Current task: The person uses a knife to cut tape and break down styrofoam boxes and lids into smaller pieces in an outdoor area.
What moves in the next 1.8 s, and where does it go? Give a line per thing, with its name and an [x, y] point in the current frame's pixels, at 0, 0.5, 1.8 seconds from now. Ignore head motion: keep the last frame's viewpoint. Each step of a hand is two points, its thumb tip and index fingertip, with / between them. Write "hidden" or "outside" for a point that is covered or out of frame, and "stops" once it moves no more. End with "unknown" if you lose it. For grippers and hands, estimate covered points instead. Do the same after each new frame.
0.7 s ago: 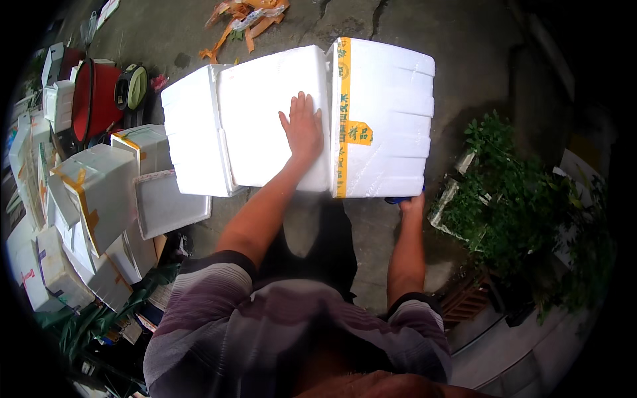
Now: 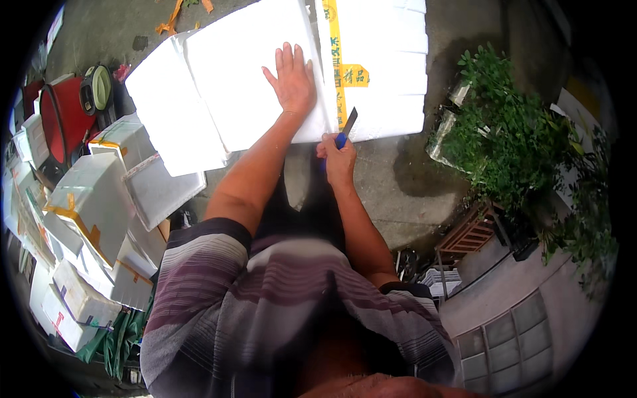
blue-handled knife: [343, 134] [333, 141] outside
right hand: [327, 136]/[326, 140] [320, 139]/[324, 141] outside/[326, 2]

